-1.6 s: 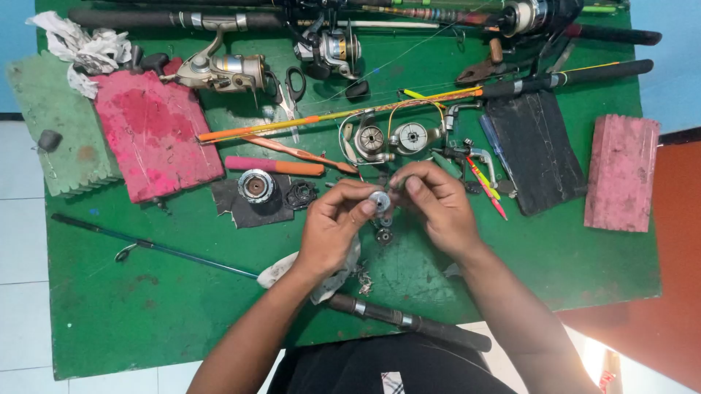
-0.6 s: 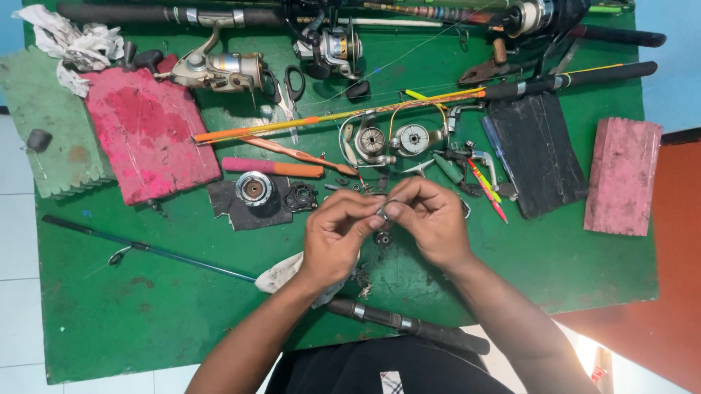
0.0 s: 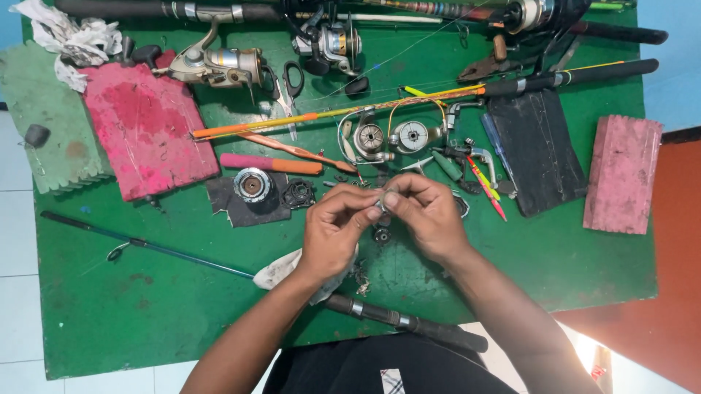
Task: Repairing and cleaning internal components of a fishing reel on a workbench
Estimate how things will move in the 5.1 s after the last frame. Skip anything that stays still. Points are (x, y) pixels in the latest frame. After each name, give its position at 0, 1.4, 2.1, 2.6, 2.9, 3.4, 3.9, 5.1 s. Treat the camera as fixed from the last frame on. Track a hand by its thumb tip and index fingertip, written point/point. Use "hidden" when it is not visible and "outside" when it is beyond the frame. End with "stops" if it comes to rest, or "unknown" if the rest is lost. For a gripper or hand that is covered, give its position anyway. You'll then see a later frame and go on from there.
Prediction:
small round silver gear: (381, 202) (379, 204) (374, 202) (381, 203) (376, 201) (366, 190) (372, 199) (370, 198)
small sandpaper scrap: (387, 197) hidden hidden (409, 173) (401, 180) (383, 188) hidden (382, 192)
left hand: (380, 209)/(379, 200) (378, 209)/(376, 200) (370, 201)/(371, 193) (376, 205)/(378, 194) (373, 202)/(374, 190) (370, 198)/(364, 170) (378, 210)/(368, 199) (373, 207)/(361, 194)
right hand: (384, 197)/(381, 195) (379, 194)/(379, 195) (375, 195)/(374, 194) (414, 161)/(411, 179) (413, 172)/(401, 180) (390, 189)/(384, 185) (383, 193)/(382, 187) (379, 200)/(381, 181)

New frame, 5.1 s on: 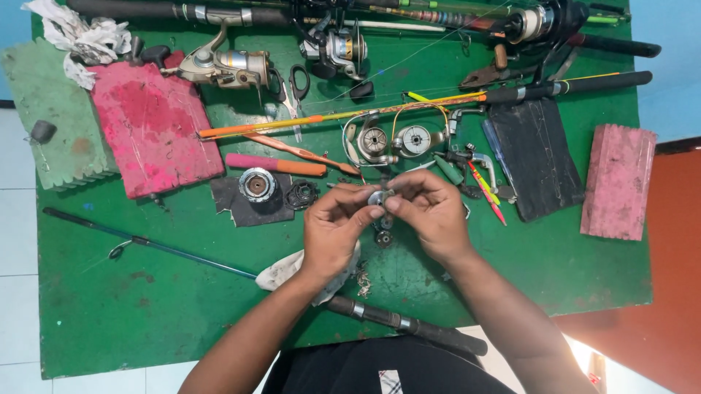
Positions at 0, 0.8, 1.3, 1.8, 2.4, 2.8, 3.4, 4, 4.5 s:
left hand: (379, 208)/(368, 195) (384, 209)/(376, 198) (387, 212)/(378, 205) (382, 209)/(374, 203) (388, 211)/(381, 205) stops
right hand: (386, 201)/(387, 182) (384, 205)/(391, 192) (389, 202)/(399, 199) (390, 204)/(401, 204) (393, 198)/(406, 200) (392, 194)/(401, 197) (389, 198)/(395, 193) (390, 202)/(395, 182) (393, 198)/(400, 181)

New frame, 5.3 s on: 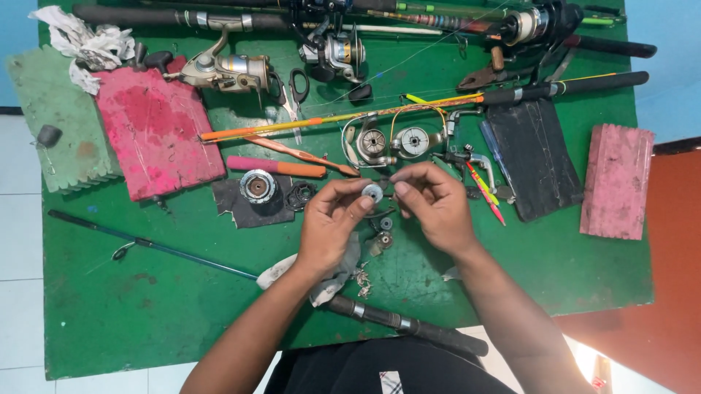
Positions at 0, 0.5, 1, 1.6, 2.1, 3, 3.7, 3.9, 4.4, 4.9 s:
small round silver gear: (372, 194) (357, 185) (358, 183) (366, 187) (367, 189) (377, 198) (379, 199) (383, 200) (377, 196) (377, 196)
small sandpaper scrap: (376, 247) (373, 247) (379, 221) (382, 203) (379, 200) (387, 194) stops
left hand: (369, 199)/(366, 183) (356, 187)/(350, 159) (360, 189)/(347, 162) (367, 191)/(360, 172) (372, 193)/(364, 178) (378, 202)/(373, 198) (377, 201)/(371, 199) (382, 205)/(375, 203) (377, 200)/(371, 197) (376, 201)/(370, 197)
right hand: (398, 186)/(396, 178) (375, 252)/(374, 232) (379, 214)/(372, 203) (381, 210)/(382, 180) (386, 196)/(383, 182) (386, 198)/(395, 196) (386, 202)/(399, 201) (393, 196)/(403, 197) (383, 200)/(397, 197) (383, 199)/(398, 195)

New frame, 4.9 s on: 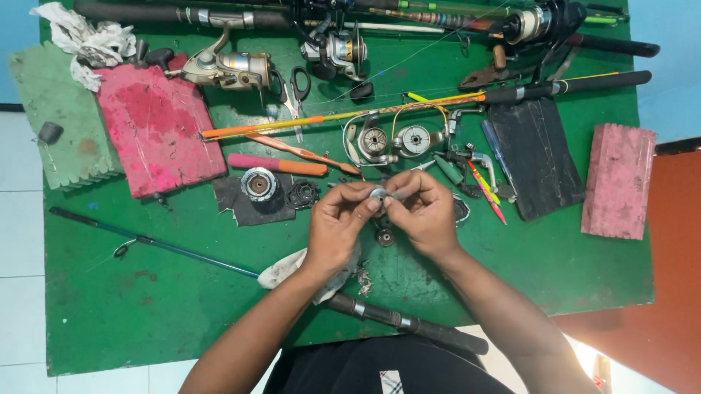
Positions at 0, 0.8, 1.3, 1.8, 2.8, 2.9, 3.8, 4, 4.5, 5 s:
left hand: (376, 199)/(371, 196) (382, 206)/(375, 202) (375, 200)/(371, 198) (382, 206)/(376, 205) (362, 190)/(365, 180) (363, 191)/(366, 181) (379, 203)/(371, 179) (377, 200)/(371, 183) (374, 201)/(368, 185) (379, 204)/(376, 192)
right hand: (384, 198)/(399, 194) (392, 191)/(405, 193) (384, 197)/(399, 195) (387, 194)/(400, 194) (394, 183)/(395, 175) (390, 183)/(391, 177) (381, 193)/(385, 187) (382, 193)/(388, 182) (380, 198)/(392, 188) (380, 200)/(387, 197)

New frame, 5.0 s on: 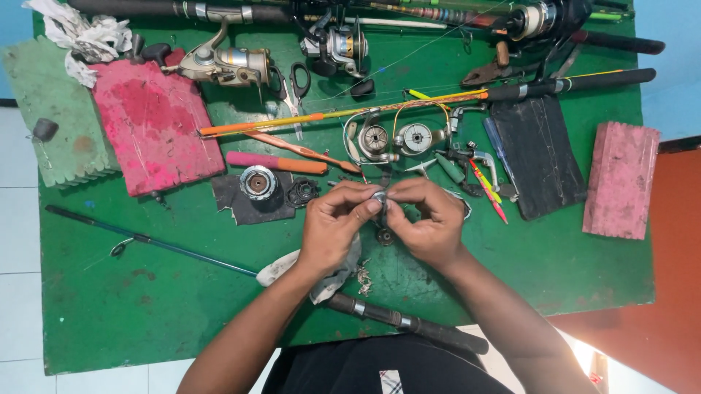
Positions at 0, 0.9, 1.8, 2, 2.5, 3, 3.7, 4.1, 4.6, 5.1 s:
small sandpaper scrap: (385, 191) (384, 190) (386, 191) (388, 191) (394, 190) (400, 189) (398, 196) (395, 197) (393, 196) (384, 199)
left hand: (380, 203)/(377, 191) (378, 201)/(378, 193) (381, 201)/(380, 193) (377, 199)/(377, 191) (376, 200)/(377, 192) (374, 198)/(377, 189) (370, 204)/(367, 180) (361, 195)/(367, 179) (356, 191)/(367, 176) (372, 197)/(367, 189)
right hand: (381, 199)/(389, 196) (387, 194)/(395, 192) (388, 199)/(396, 196) (385, 203)/(395, 199) (386, 204)/(395, 194) (408, 179)/(408, 173) (406, 188)/(408, 181) (403, 189)/(406, 181) (399, 191)/(403, 181) (384, 196)/(388, 187)

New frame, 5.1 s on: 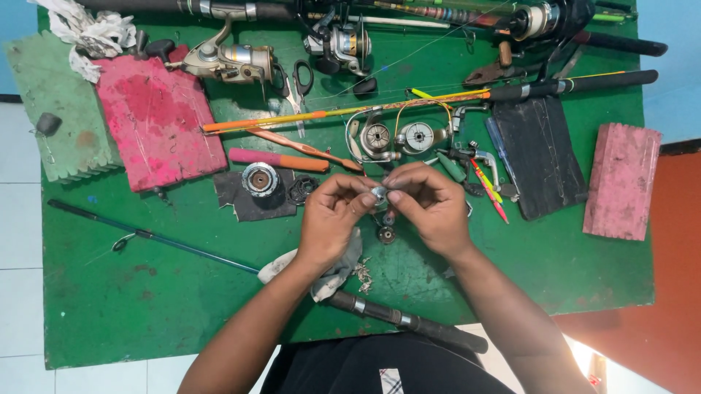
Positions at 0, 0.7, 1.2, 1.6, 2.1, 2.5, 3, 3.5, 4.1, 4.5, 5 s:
small round silver gear: (378, 194) (384, 199) (384, 199) (380, 197) (337, 169) (345, 180) (373, 201) (374, 193) (356, 195) hidden hidden
small sandpaper scrap: (387, 197) hidden hidden hidden hidden hidden hidden (373, 250) (373, 250) hidden hidden
dirty white cloth rag: (325, 271) (325, 271) (325, 271) (325, 271) (325, 271) (358, 309) (437, 264) (417, 203) (408, 203) (394, 208) (391, 208)
left hand: (375, 195)/(370, 187) (387, 209)/(382, 196) (387, 205)/(387, 192) (378, 199)/(382, 187) (328, 170)/(336, 155) (337, 179)/(344, 162) (370, 205)/(368, 183) (375, 203)/(372, 182) (345, 190)/(371, 185) (388, 208)/(380, 219) (371, 197)/(366, 215)
right hand: (387, 194)/(391, 185) (393, 191)/(398, 182) (389, 195)/(393, 178) (391, 200)/(390, 169) (351, 261)/(335, 248) (372, 260)/(354, 257) (438, 277)/(438, 253) (408, 223)/(406, 184) (417, 192)/(422, 198) (446, 167)/(415, 187) (405, 218)/(412, 207)

